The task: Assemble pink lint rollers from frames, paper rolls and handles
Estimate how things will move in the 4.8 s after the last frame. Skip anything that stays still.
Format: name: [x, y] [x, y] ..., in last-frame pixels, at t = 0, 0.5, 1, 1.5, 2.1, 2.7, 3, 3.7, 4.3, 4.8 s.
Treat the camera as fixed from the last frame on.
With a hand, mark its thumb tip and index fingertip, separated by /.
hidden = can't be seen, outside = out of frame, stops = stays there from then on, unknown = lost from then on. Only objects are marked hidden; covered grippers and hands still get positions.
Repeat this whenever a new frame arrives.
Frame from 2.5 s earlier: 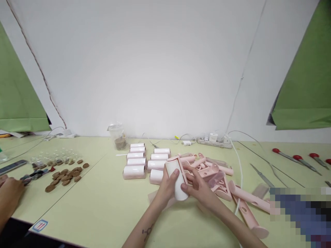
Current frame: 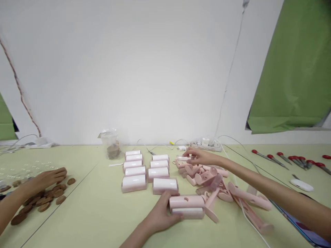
pink roller frame with paper roll: [187, 205] [186, 205] [187, 205] [185, 214] [183, 213] [186, 213] [186, 213] [186, 213] [188, 212] [188, 215]
translucent roller cover: [188, 215] [188, 214] [188, 214] [191, 221] [190, 223] [190, 224] [189, 224] [187, 224] [190, 225] [191, 227]
translucent pink handle: [184, 159] [179, 189] [194, 189] [189, 196] [179, 193] [179, 191] stops
pink handle loop cap: hidden hidden hidden hidden [190, 159] [199, 164] [193, 164] [185, 177] stops
left hand: [180, 218]/[178, 196] [181, 217]/[178, 194] [181, 218]/[178, 195] [185, 226]/[177, 194] [190, 198]/[176, 170] [198, 183]/[185, 194] [198, 184]/[186, 193] [193, 195]/[186, 194] [171, 173]/[184, 195] [180, 177]/[185, 194]
right hand: [188, 162]/[182, 158] [191, 193]/[180, 190] [196, 193]/[193, 186] [192, 199]/[193, 193] [188, 158]/[188, 159] [199, 167]/[198, 164] [199, 164]/[190, 161] [183, 183]/[184, 184] [181, 179]/[186, 184] [176, 180]/[163, 185]

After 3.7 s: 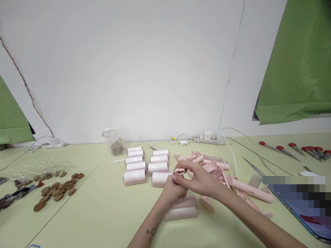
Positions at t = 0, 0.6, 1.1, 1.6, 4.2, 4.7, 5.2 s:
pink roller frame with paper roll: [184, 205] [185, 204] [184, 207] [185, 205] [188, 144] stops
translucent roller cover: [182, 214] [184, 213] [184, 216] [186, 214] [188, 148] stops
translucent pink handle: [178, 186] [178, 182] [178, 185] [179, 189] [188, 135] stops
pink handle loop cap: [179, 172] [180, 171] [180, 171] [178, 170] [188, 126] stops
white paper roll: [160, 179] [160, 179] [160, 179] [160, 179] [165, 179] [165, 185] [181, 185]
translucent roller cover: [159, 185] [159, 185] [159, 185] [159, 185] [169, 187] [170, 194] [186, 187]
left hand: [188, 188]/[181, 188] [166, 168]/[179, 188] [173, 171]/[180, 187] [177, 169]/[180, 182] [165, 187]/[165, 172] [164, 192]/[156, 179] [183, 165]/[178, 167]
right hand: [176, 177]/[177, 178] [174, 173]/[179, 178] [170, 174]/[158, 179] [172, 178]/[160, 177] unknown

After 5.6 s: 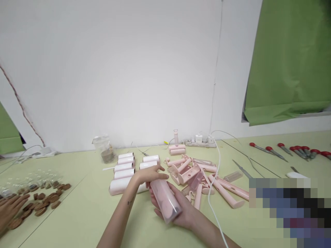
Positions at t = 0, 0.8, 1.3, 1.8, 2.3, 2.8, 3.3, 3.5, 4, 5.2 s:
white paper roll: [165, 200] [185, 179] [174, 194] [172, 205] [171, 208] [172, 212] [171, 207] [159, 188] [165, 195] [189, 168]
translucent roller cover: [167, 202] [159, 186] [168, 203] stops
white paper roll in translucent cover: [143, 187] [143, 187] [143, 187] [143, 187] [143, 187] [143, 187] [143, 187] [143, 187] [143, 187] [152, 182]
round pink roll end cap: hidden hidden [162, 186] [160, 180] [160, 183] [159, 187] [159, 186] [144, 184] [162, 202] [205, 168]
left hand: [168, 176]/[165, 170] [147, 184]/[143, 186] [161, 191]/[161, 179] [156, 182]/[160, 175] [162, 195]/[163, 180] [162, 198]/[162, 181] [166, 209]/[163, 183] [153, 194]/[148, 177] [160, 207]/[156, 195] [148, 174]/[151, 173]
right hand: [165, 182]/[154, 189] [183, 167]/[176, 169] [175, 173]/[165, 182] [168, 179]/[159, 194] [165, 182]/[159, 192] [165, 183]/[160, 192] [168, 182]/[162, 188] [177, 173]/[167, 175] [164, 202]/[166, 172] [207, 163]/[191, 157]

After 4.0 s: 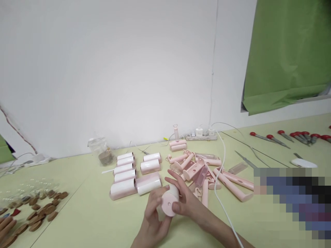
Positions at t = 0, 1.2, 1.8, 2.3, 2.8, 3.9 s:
white paper roll: [171, 197] [195, 165] [212, 164] [210, 163] [196, 169] [168, 173]
white paper roll in translucent cover: [148, 184] [155, 184] [147, 186] stops
pink roller frame: [193, 170] hidden [191, 173] [190, 174] [168, 179] [165, 188]
round pink roll end cap: [169, 205] [212, 164] [227, 170] [224, 167] [213, 175] [183, 176]
left hand: [167, 209]/[162, 199] [150, 174]/[153, 172] [183, 170]/[180, 169] [189, 179]/[184, 175] [158, 157]/[164, 157] [150, 168]/[155, 163]
right hand: [171, 206]/[170, 171] [214, 159]/[196, 153] [229, 165]/[213, 149] [227, 162]/[210, 148] [214, 171]/[193, 153] [182, 173]/[179, 190]

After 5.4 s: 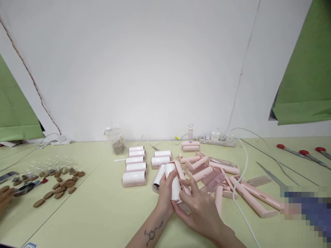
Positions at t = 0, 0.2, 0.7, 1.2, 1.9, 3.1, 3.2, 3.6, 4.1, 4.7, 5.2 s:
white paper roll: [173, 182] [174, 183] [172, 179] [171, 178] [174, 184] [175, 181] [181, 180] [183, 193] [180, 215] [183, 215] [184, 215]
translucent roller cover: [184, 204] [184, 204] [184, 204] [184, 204] [184, 204] [184, 204] [184, 204] [185, 214] [182, 220] [185, 219] [185, 221]
pink roller frame: [182, 177] [182, 177] [180, 173] [179, 172] [185, 179] [186, 180] [190, 174] [188, 183] [181, 205] stops
translucent pink handle: [215, 182] [215, 182] [215, 182] [215, 182] [215, 182] [215, 182] [215, 182] [215, 182] [215, 182] [208, 187] [188, 186]
left hand: [176, 169]/[177, 172] [178, 169]/[178, 172] [173, 166]/[175, 165] [169, 166]/[171, 164] [171, 170]/[169, 167] [175, 167]/[179, 165] [186, 177]/[181, 164] [177, 224]/[172, 188] [175, 220]/[172, 194] stops
right hand: [178, 200]/[181, 199] [178, 200]/[181, 202] [185, 205]/[182, 198] [183, 189]/[180, 182] [187, 198]/[182, 191] [183, 191]/[183, 179] [189, 182]/[187, 175] [197, 192]/[188, 177] [190, 214]/[181, 194] [216, 183]/[210, 184] [185, 185]/[187, 179]

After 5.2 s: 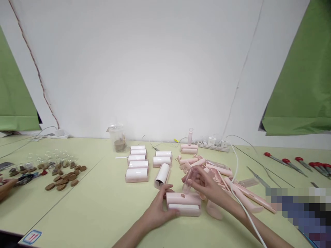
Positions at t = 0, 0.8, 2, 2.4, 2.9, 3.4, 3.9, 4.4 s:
white paper roll: [184, 207] [184, 207] [191, 209] [190, 209] [189, 209] [190, 208] stops
translucent roller cover: [185, 213] [186, 210] [200, 208] [196, 209] [194, 209] [194, 207] [201, 210] [199, 204]
pink roller frame: [183, 198] [180, 199] [194, 201] stops
pink handle loop cap: hidden hidden [200, 187] [196, 164] [188, 169] stops
left hand: [178, 212]/[173, 187] [177, 214]/[172, 189] [202, 178]/[191, 184] [201, 175]/[192, 183] [186, 176]/[192, 187] [177, 164]/[190, 185] [173, 162]/[188, 183] [187, 168]/[189, 181]
right hand: [187, 179]/[189, 175] [185, 190]/[187, 185] [201, 189]/[209, 197] [196, 164]/[200, 162] [189, 169]/[187, 173] [190, 171]/[191, 178] [184, 170]/[178, 172] [181, 175]/[172, 174]

